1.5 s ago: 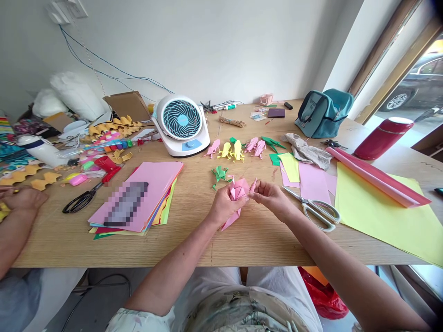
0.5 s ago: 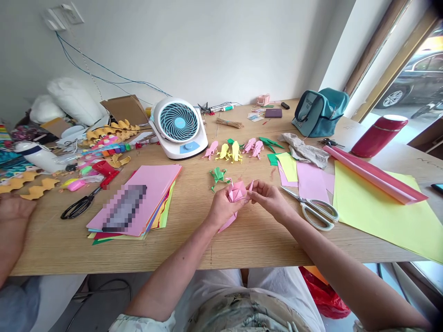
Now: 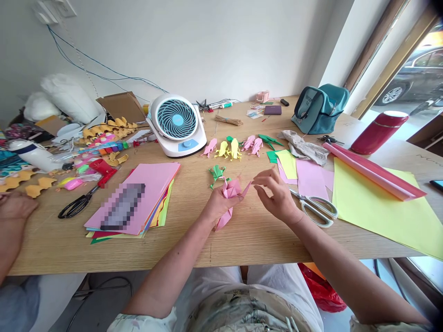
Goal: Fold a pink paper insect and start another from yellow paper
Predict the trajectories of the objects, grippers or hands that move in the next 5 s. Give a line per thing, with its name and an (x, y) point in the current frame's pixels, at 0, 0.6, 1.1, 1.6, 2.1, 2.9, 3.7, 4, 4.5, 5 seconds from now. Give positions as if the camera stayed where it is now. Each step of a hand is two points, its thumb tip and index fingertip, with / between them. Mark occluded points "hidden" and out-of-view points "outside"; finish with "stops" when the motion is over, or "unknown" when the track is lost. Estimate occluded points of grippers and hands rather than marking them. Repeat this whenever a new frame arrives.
left hand: (248, 198)/(239, 195) (250, 200)/(243, 195) (251, 196)/(243, 195) (250, 196)/(243, 198) (250, 197)/(243, 198) (246, 195)/(241, 194) (250, 194)/(242, 198) (253, 195)/(240, 201) (250, 192)/(237, 200) (247, 192)/(231, 201)
right hand: (255, 187)/(251, 184) (254, 193)/(247, 194) (250, 193)/(248, 196) (247, 195)/(247, 197) (248, 195)/(249, 201) (251, 199)/(245, 201) (248, 187)/(252, 187) (250, 186)/(255, 184) (247, 187)/(249, 194) (246, 190)/(251, 197)

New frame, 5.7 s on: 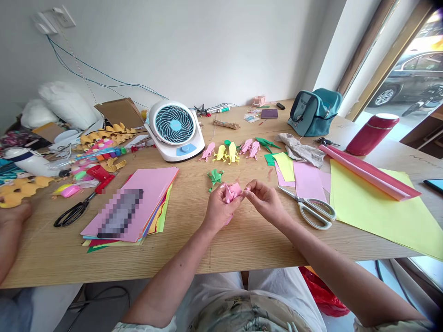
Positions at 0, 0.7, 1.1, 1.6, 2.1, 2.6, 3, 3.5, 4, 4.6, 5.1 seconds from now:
pink folded paper insect: (232, 193) (227, 189) (244, 186) (244, 195) (242, 198) (242, 199) (243, 199) (244, 199) (239, 194) stops
left hand: (248, 196)/(237, 194) (232, 188)/(233, 181) (244, 194)/(244, 174) (239, 188)/(236, 183) (242, 191)/(235, 193) (243, 192)/(237, 195) (241, 190)/(241, 196) (242, 192)/(240, 191) (237, 188)/(233, 187) (241, 192)/(239, 191) (243, 192)/(240, 194)
right hand: (244, 191)/(246, 194) (244, 189)/(245, 187) (240, 194)/(239, 192) (251, 185)/(252, 185) (249, 186)/(248, 191) (243, 190)/(241, 192) (243, 189)/(241, 192) (243, 189)/(242, 186) (242, 191)/(242, 195) (245, 190)/(245, 197) (244, 190)/(243, 194)

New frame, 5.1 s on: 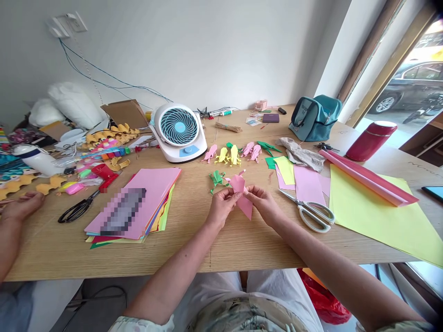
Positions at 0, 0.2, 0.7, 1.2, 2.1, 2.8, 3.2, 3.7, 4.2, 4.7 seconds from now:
pink folded paper insect: (242, 195) (242, 194) (240, 194) (239, 196) (232, 192) (222, 185) stops
left hand: (244, 193)/(241, 196) (244, 193)/(239, 197) (243, 193)/(240, 197) (244, 194)/(238, 201) (235, 189)/(229, 196) (224, 181)/(220, 188) stops
right hand: (245, 191)/(244, 196) (245, 191)/(243, 195) (244, 193)/(246, 197) (244, 192)/(245, 198) (242, 194)/(244, 201) (234, 202)/(237, 205) (232, 204)/(238, 209) (233, 202)/(237, 206) (233, 202)/(235, 195) (230, 205)/(232, 209)

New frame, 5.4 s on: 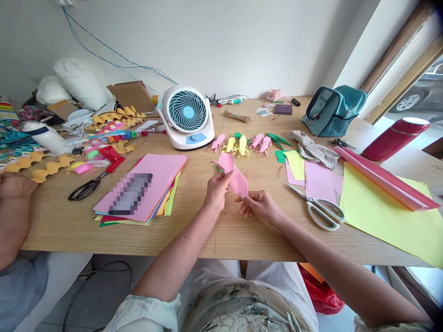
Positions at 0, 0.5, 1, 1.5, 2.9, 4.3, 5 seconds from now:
pink folded paper insect: (235, 177) (234, 179) (234, 178) (248, 187) (251, 183) (259, 183) (253, 192)
left hand: (237, 173)/(231, 180) (238, 173)/(230, 181) (239, 175)/(232, 182) (254, 186)/(246, 193) (253, 183)/(248, 184) (243, 179)/(237, 174) (246, 188)/(252, 177)
right hand: (240, 195)/(236, 204) (237, 202)/(234, 208) (236, 201)/(239, 217) (253, 183)/(253, 186) (255, 183)/(255, 186) (261, 177)/(263, 180) (251, 191)/(251, 188)

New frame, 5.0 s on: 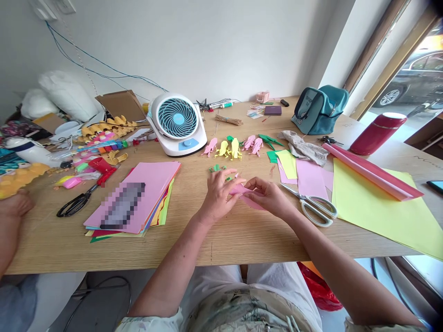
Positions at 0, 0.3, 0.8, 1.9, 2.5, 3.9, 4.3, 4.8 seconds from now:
pink folded paper insect: (246, 195) (250, 198) (251, 198) (254, 200) (258, 200) (251, 195) (255, 201) (253, 200)
left hand: (240, 191)/(244, 180) (239, 190)/(240, 190) (232, 189)/(241, 190) (236, 197)/(249, 192) (243, 197)/(247, 197) (242, 194)/(243, 187) (241, 191)/(240, 183) (245, 196)/(244, 185)
right hand: (244, 194)/(245, 191) (246, 191)/(244, 191) (247, 192)/(246, 186) (247, 192)/(247, 185) (249, 195)/(246, 186) (244, 198)/(243, 184) (248, 193)/(241, 180) (243, 198)/(242, 189)

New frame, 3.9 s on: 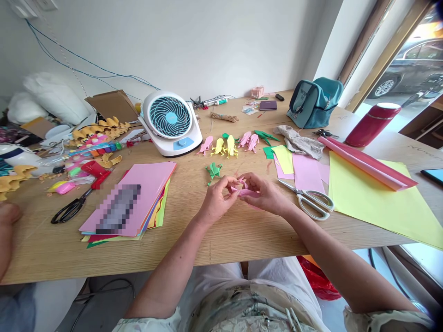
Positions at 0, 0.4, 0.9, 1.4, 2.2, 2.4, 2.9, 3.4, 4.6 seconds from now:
left hand: (238, 191)/(239, 185) (237, 189)/(235, 181) (241, 193)/(240, 182) (242, 191)/(239, 180) (237, 185)/(235, 173) (244, 191)/(239, 174) (236, 183)/(230, 168) (239, 182)/(247, 183) (247, 189)/(243, 186)
right hand: (240, 196)/(239, 182) (244, 190)/(237, 178) (239, 196)/(239, 187) (240, 195)/(236, 180) (238, 193)/(236, 180) (240, 192)/(238, 182) (247, 182)/(247, 178) (245, 183)/(249, 185) (246, 180)/(249, 185)

